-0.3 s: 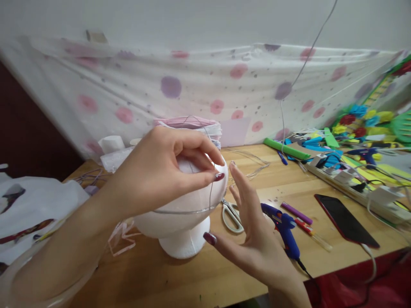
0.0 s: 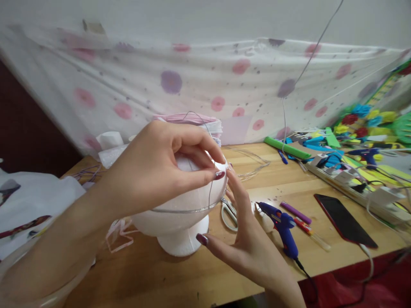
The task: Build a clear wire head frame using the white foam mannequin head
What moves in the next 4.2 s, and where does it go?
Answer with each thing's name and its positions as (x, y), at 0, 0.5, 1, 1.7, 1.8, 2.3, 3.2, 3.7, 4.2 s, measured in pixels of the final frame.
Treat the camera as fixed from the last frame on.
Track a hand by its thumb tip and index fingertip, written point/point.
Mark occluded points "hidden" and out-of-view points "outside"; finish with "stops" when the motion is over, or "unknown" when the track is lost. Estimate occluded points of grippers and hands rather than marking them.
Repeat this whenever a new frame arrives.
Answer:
right hand: (202, 238)/(229, 172) (249, 206)/(260, 199) (250, 205)/(257, 195) (249, 210)/(254, 198) (247, 211)/(255, 199) (250, 213)/(256, 204) (265, 215)/(268, 208) (274, 215)/(247, 220) (202, 267)/(236, 215)

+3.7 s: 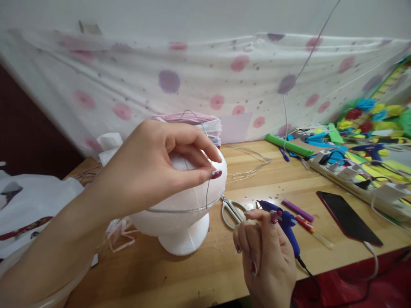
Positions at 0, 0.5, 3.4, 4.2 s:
left hand: (218, 170)/(217, 167) (214, 165)/(215, 167) (214, 172)/(213, 171) (209, 167)/(212, 168)
right hand: (274, 213)/(246, 219) (200, 266)/(234, 213) unknown

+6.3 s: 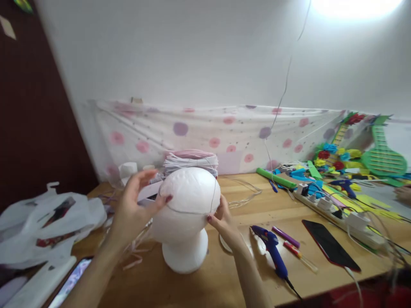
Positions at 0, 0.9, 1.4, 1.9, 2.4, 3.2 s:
white foam mannequin head: (186, 210) (189, 213) (190, 213) (191, 212) (192, 211) (200, 212)
thin silver wire head frame: (209, 208) (194, 215) (196, 209) (197, 195) (203, 186) (232, 187)
left hand: (169, 192)/(157, 175) (172, 220)/(165, 182) (173, 230)/(163, 175) (170, 226)/(167, 161) (197, 180)/(189, 165) (216, 196)/(213, 145)
right hand: (209, 214)/(212, 188) (216, 209)/(210, 187) (216, 207)/(212, 183) (215, 202)/(213, 176) (217, 196)/(218, 185) (237, 192)/(235, 195)

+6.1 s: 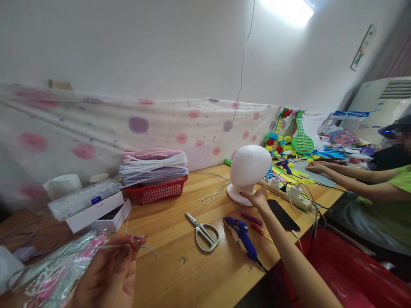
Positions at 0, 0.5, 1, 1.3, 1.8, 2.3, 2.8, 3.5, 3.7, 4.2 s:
thin silver wire head frame: (128, 246) (145, 255) (154, 273) (159, 287) (158, 294) (158, 292) (156, 292) (149, 301) (149, 300) (146, 305)
left hand: (126, 249)/(124, 245) (151, 259)/(141, 250) (157, 275)/(153, 266) (151, 286)/(160, 285) (149, 293)/(163, 293) (149, 290)/(160, 289) (153, 300)/(165, 294) (143, 301)/(155, 296) (141, 298)/(154, 295) (133, 298)/(143, 297)

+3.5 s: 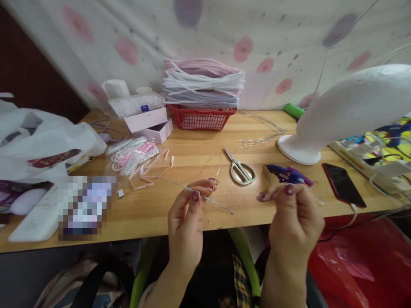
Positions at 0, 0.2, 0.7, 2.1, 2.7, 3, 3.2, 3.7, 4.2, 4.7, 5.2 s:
thin silver wire head frame: (203, 196) (203, 195) (200, 197) (213, 215) (212, 213) (211, 213) (212, 213) (204, 211) (201, 198) (183, 201) (209, 192)
left hand: (197, 194)/(209, 195) (196, 191)/(208, 193) (188, 188)/(196, 191) (205, 197)/(207, 203) (206, 196)/(210, 201) (201, 192)/(200, 195) (200, 194)/(199, 195) (198, 195)/(195, 196) (194, 191)/(201, 191) (179, 202)/(164, 195) (181, 189)/(181, 179)
right hand: (287, 187)/(271, 204) (298, 186)/(285, 203) (260, 193)/(255, 204) (229, 230)/(238, 217) (229, 224)/(241, 223) (243, 208)/(254, 214) (234, 218)/(245, 212) (221, 229)/(221, 224) (215, 213)/(216, 219) (239, 198)/(236, 189) (244, 193)/(239, 183)

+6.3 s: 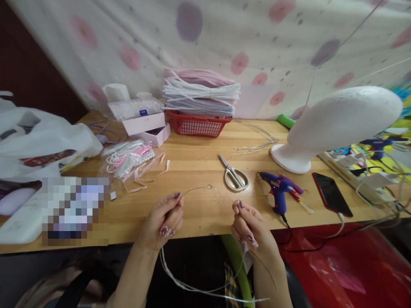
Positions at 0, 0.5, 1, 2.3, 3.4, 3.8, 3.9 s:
thin silver wire head frame: (205, 240) (206, 242) (211, 247) (206, 248) (211, 232) (211, 226) (209, 224)
left hand: (181, 195)/(182, 208) (180, 200)/(189, 203) (185, 197)/(179, 213) (188, 197)/(183, 215) (180, 188)/(178, 207) (171, 184)/(171, 203) (169, 183)/(171, 201)
right hand: (237, 202)/(235, 214) (235, 199)/(229, 195) (236, 200)/(233, 195) (223, 195)/(219, 189) (245, 192)/(241, 187) (243, 192)/(244, 189) (242, 191)/(244, 189)

